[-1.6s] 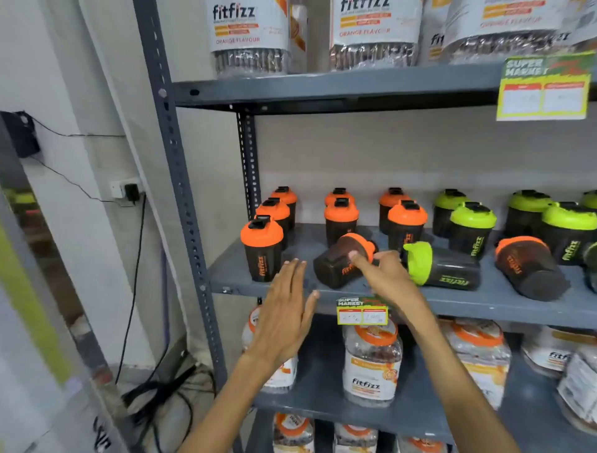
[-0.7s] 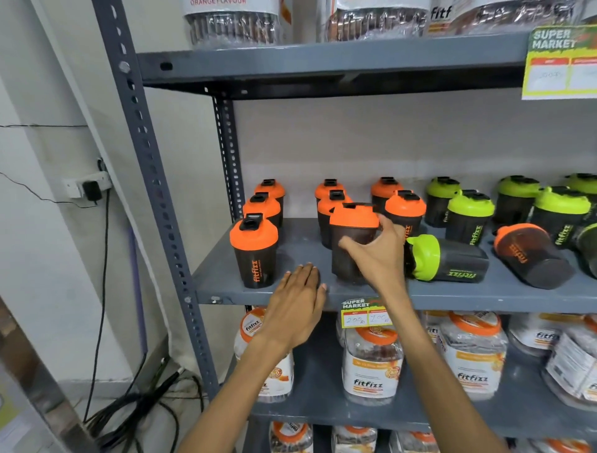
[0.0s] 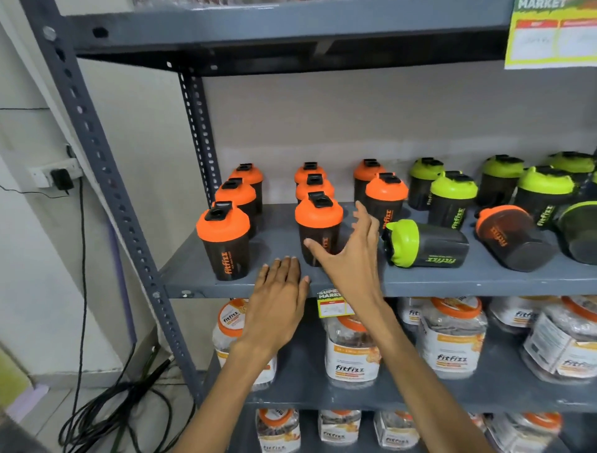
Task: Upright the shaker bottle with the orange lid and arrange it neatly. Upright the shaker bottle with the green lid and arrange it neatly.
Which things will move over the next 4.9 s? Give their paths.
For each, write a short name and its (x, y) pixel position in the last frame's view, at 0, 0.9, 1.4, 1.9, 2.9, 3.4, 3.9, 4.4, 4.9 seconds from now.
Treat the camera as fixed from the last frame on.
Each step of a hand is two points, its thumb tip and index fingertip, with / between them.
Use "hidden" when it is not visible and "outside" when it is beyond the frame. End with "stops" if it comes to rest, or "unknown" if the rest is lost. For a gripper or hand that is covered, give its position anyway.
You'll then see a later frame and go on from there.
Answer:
black shaker bottle with green lid: (427, 245) (424, 242) (473, 219) (468, 224) stops
black shaker bottle with orange lid: (514, 237) (514, 237) (514, 237) (514, 237) (531, 265) (394, 228) stops
black shaker bottle with green lid: (579, 232) (579, 232) (579, 232) (579, 232) (579, 232) (579, 232) (579, 232) (579, 232) (562, 234)
left hand: (303, 278)/(293, 259) (391, 273)/(374, 252) (409, 263)/(391, 246) (405, 266)/(389, 247) (390, 275)/(377, 255) (380, 278)/(367, 255) (407, 288)/(386, 262) (595, 271)/(558, 245) (553, 256)/(524, 248)
right hand: (309, 241)/(356, 204) (408, 264)/(395, 216) (465, 216)/(472, 178) (530, 175)/(537, 175) (535, 297)/(530, 242) (397, 255)/(395, 219) (458, 281)/(453, 250) outside outside

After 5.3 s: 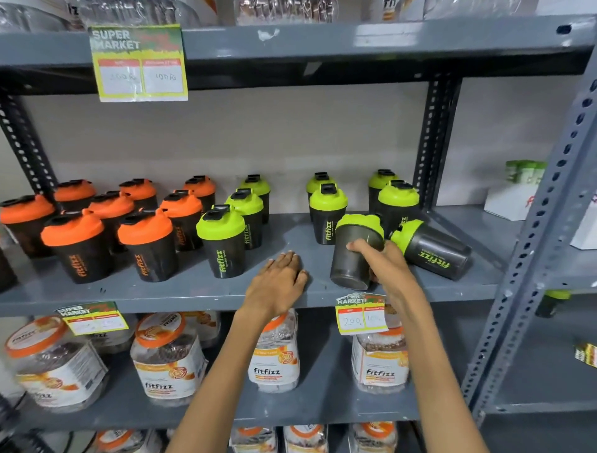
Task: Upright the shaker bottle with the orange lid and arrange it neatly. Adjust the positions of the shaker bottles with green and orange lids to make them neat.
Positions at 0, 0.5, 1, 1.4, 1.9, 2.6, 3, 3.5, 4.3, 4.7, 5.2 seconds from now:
black shaker bottle with green lid: (355, 250) (336, 237) (335, 238) (335, 238) (335, 238) (335, 238) (336, 236) (340, 238) (337, 242) stops
black shaker bottle with green lid: (432, 249) (432, 249) (432, 248) (425, 246) (414, 231) (421, 235) (416, 231) (422, 235) (420, 239) stops
left hand: (303, 270)/(297, 259) (301, 270)/(295, 253) (302, 268)/(296, 252) (302, 269)/(296, 253) (302, 270)/(296, 252) (360, 264)/(300, 246) (363, 258)/(315, 238) (366, 261)/(326, 243) (330, 287)/(279, 261) (159, 275)/(104, 262) (169, 267)/(125, 246)
right hand: (346, 244)/(358, 245) (312, 254)/(356, 228) (398, 239)/(412, 199) (420, 265)/(428, 225) (399, 234)/(431, 211) (404, 257)/(458, 237) (393, 253)/(440, 235) (398, 263)/(434, 247) (386, 283)/(413, 261) (226, 274)/(251, 249) (193, 262)/(241, 243)

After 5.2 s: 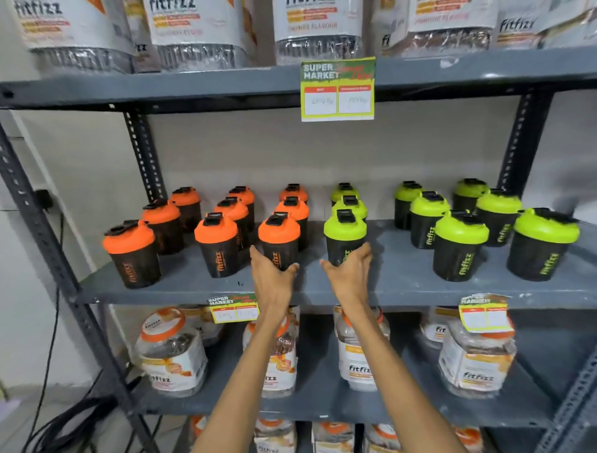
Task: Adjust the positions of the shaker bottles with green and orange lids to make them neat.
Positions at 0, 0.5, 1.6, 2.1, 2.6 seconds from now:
black shaker bottle with green lid: (345, 239) (363, 237) (359, 248) stops
black shaker bottle with orange lid: (279, 242) (289, 243) (289, 249) stops
black shaker bottle with orange lid: (132, 253) (132, 253) (132, 253) (132, 253) (147, 252)
left hand: (299, 265)/(258, 245) (310, 267)/(283, 252) (310, 273)/(280, 253) (201, 272)/(163, 259) (152, 276)/(109, 265)
right hand: (322, 261)/(362, 245) (346, 259)/(376, 245) (341, 272)/(376, 249) (269, 284)/(275, 270) (194, 267)/(243, 245)

